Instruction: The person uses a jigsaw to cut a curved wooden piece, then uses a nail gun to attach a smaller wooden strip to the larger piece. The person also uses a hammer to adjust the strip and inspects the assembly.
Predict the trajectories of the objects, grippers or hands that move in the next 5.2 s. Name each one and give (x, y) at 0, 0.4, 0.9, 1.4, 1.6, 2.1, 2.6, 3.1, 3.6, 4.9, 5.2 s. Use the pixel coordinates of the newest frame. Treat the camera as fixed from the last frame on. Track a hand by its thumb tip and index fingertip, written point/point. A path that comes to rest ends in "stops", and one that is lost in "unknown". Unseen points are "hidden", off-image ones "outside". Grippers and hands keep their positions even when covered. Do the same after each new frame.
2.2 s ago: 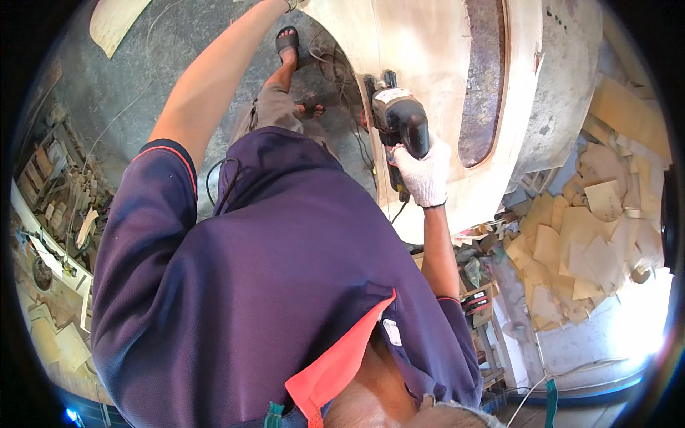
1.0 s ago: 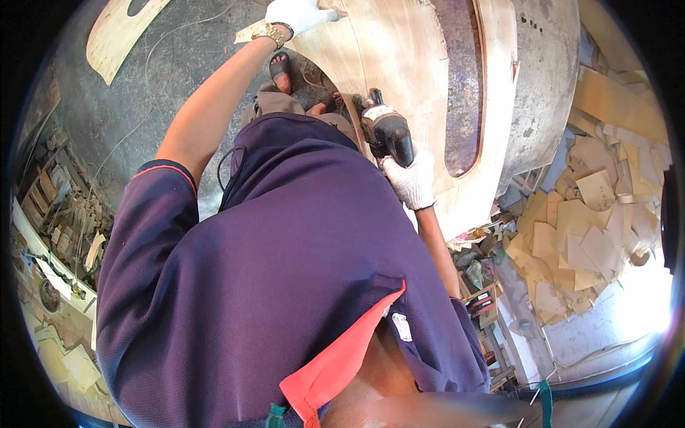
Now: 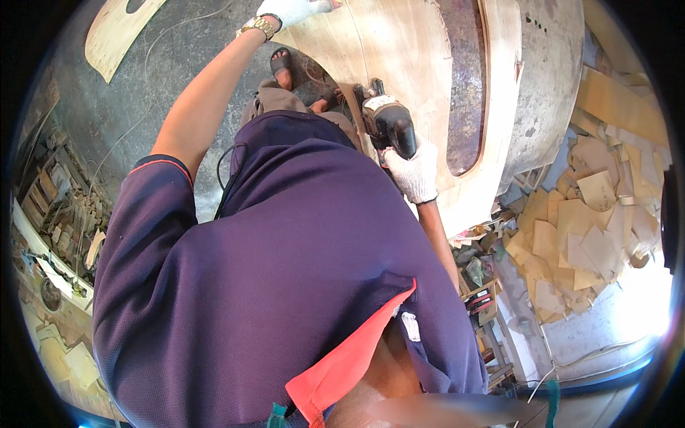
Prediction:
black corded jigsaw: (390, 125) (390, 119) (389, 114) (389, 110) (389, 108) (389, 102) (388, 96) (390, 91) stops
left hand: (337, 5)/(306, 10) (339, 5)/(306, 12) (338, 6)/(308, 12) (338, 7)/(308, 14) (339, 8)/(308, 15) (340, 7)/(308, 19) (342, 7)/(310, 20) (343, 7)/(314, 18) (337, 12)/(316, 11) (343, 104)/(336, 102) (344, 107)/(340, 104)
right hand: (387, 148)/(392, 136) (389, 142)/(394, 133) (388, 138)/(394, 129) (387, 133)/(393, 124) (388, 130)/(394, 122) (387, 124)/(392, 117) (387, 119)/(393, 112) (390, 113)/(394, 106) (398, 109)/(400, 105) (403, 106)/(402, 96) (400, 101)/(402, 102)

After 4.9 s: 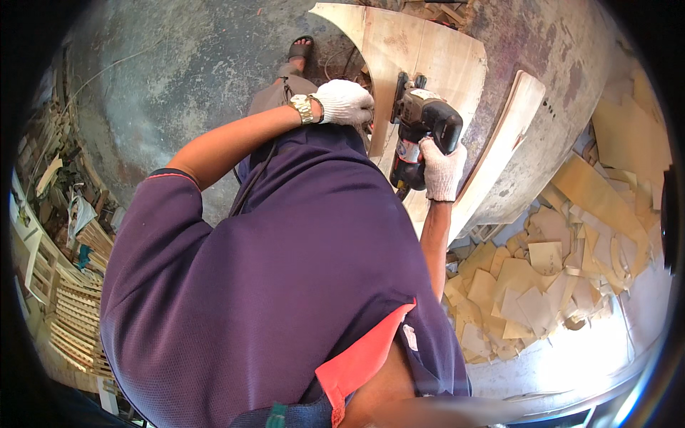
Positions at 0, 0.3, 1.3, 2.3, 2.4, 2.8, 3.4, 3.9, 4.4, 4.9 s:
left hand: (366, 115)/(359, 111) (366, 119)/(361, 114) (380, 113)/(378, 109) (399, 106)/(399, 117) (399, 106)/(398, 117) (402, 108)/(397, 118) (392, 123)/(389, 120) (407, 109)/(406, 116) (404, 105)/(403, 108) (403, 106)/(405, 118)
right hand: (425, 140)/(425, 131) (425, 135)/(425, 136) (424, 136)/(424, 132) (428, 138)/(427, 134) (427, 137)/(427, 133) (431, 141)/(430, 142) (439, 143)/(446, 134) (436, 141)/(438, 135) (429, 138)/(432, 135) (427, 138)/(427, 136)

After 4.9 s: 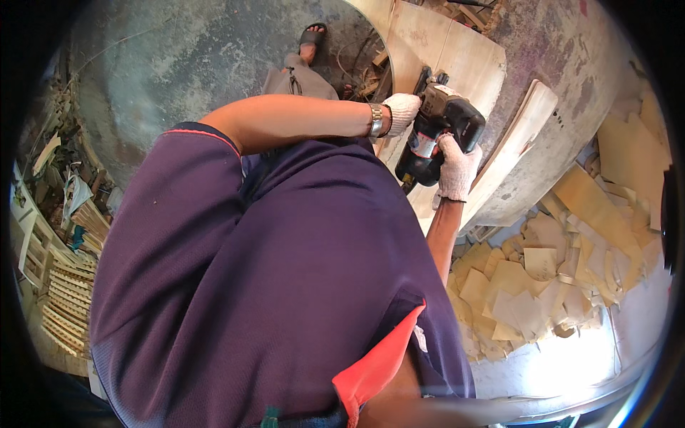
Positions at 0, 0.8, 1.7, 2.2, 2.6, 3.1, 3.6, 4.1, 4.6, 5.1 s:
black corded jigsaw: (439, 121) (440, 120) (442, 119) (442, 119) (441, 118) (442, 119) (443, 119) (443, 119) (444, 118) (455, 144)
left hand: (418, 102)/(419, 114) (430, 13)/(402, 14) (431, 10)/(401, 14) (432, 10)/(415, 4) (398, 107)/(395, 101) (412, 107)/(413, 100) (411, 105)/(416, 102) (415, 109)/(416, 100) (406, 103)/(406, 99) (387, 116)/(378, 102)
right hand: (443, 135)/(443, 134) (436, 134)/(438, 133) (436, 133)/(438, 128) (436, 136)/(439, 127) (441, 132)/(442, 133) (441, 134)/(442, 135) (443, 133)/(443, 134) (444, 137)/(448, 133) (447, 132)/(445, 129) (456, 156)/(452, 149)

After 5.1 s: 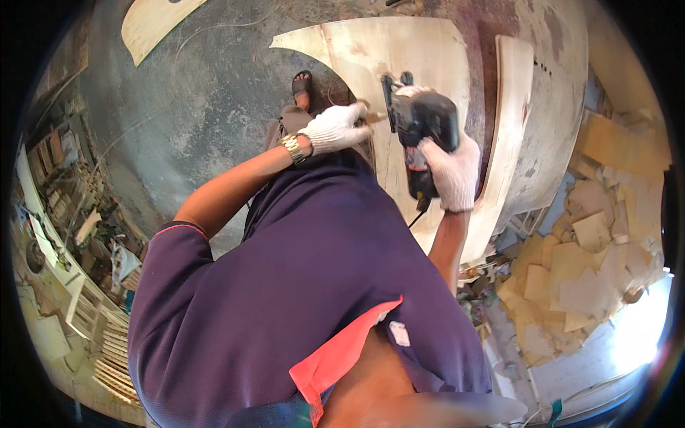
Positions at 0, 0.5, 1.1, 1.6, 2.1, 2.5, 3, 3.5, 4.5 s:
black corded jigsaw: (423, 128) (432, 131) (430, 153) (415, 149) (426, 155) (424, 155) (420, 151) (424, 153) (392, 147)
left hand: (366, 131)/(357, 122) (341, 122)/(334, 120) (396, 160)/(390, 152) (400, 147)/(390, 141) (404, 143)/(390, 136) (408, 143)/(398, 134) (396, 128)/(387, 120) (342, 17)/(321, 15) (337, 64)/(312, 65)
right hand: (427, 139)/(423, 135) (433, 141)/(435, 138) (452, 179)/(445, 167) (441, 167)/(445, 178) (425, 146)/(439, 154) (419, 147)/(437, 148) (437, 165)/(449, 173) (456, 170)/(440, 162) (391, 180)/(398, 166)

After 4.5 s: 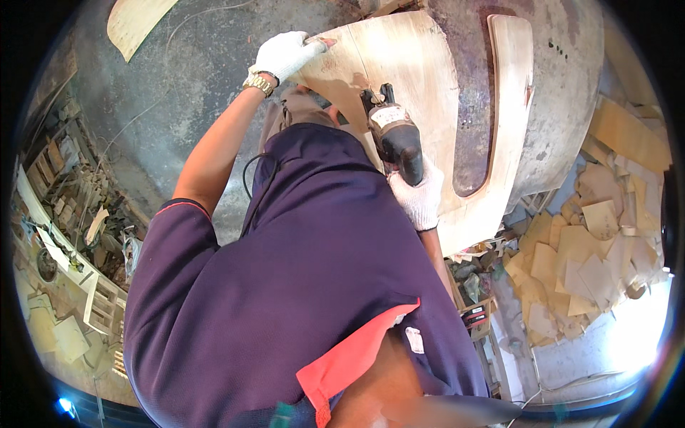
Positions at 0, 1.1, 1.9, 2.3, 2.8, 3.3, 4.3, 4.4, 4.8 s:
black corded jigsaw: (394, 136) (411, 116) (410, 115) (409, 114) (411, 111) (412, 110) stops
left hand: (331, 47)/(306, 48) (379, 67)/(384, 60) (391, 70)/(399, 58) (346, 15)/(335, 12) (358, 29)/(337, 29) (359, 28)/(338, 28) (359, 28)/(339, 27) (348, 34)/(337, 28) (378, 88)/(378, 85)
right hand: (393, 171)/(400, 156) (408, 140)/(412, 136) (406, 140)/(409, 135) (406, 139)/(410, 133) (407, 137)/(412, 130) (409, 134)/(413, 129) (410, 133)/(414, 129) (412, 133)/(415, 129) (419, 126)/(421, 125)

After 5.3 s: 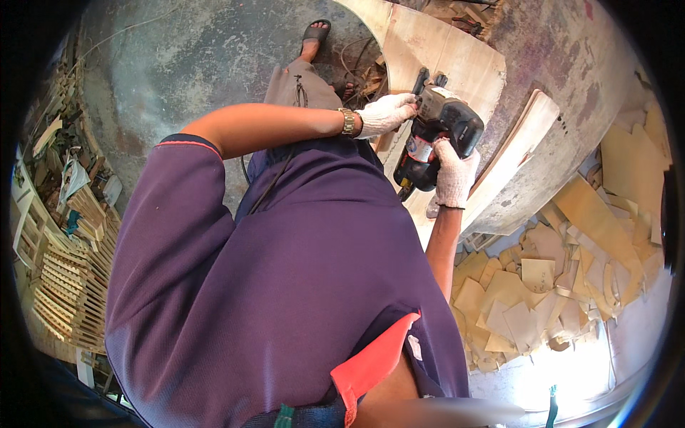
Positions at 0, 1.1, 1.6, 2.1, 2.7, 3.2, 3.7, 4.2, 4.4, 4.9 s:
left hand: (417, 109)/(416, 108) (409, 110)/(411, 95) (420, 5)/outside (411, 21)/(388, 14) (409, 21)/(385, 16) stops

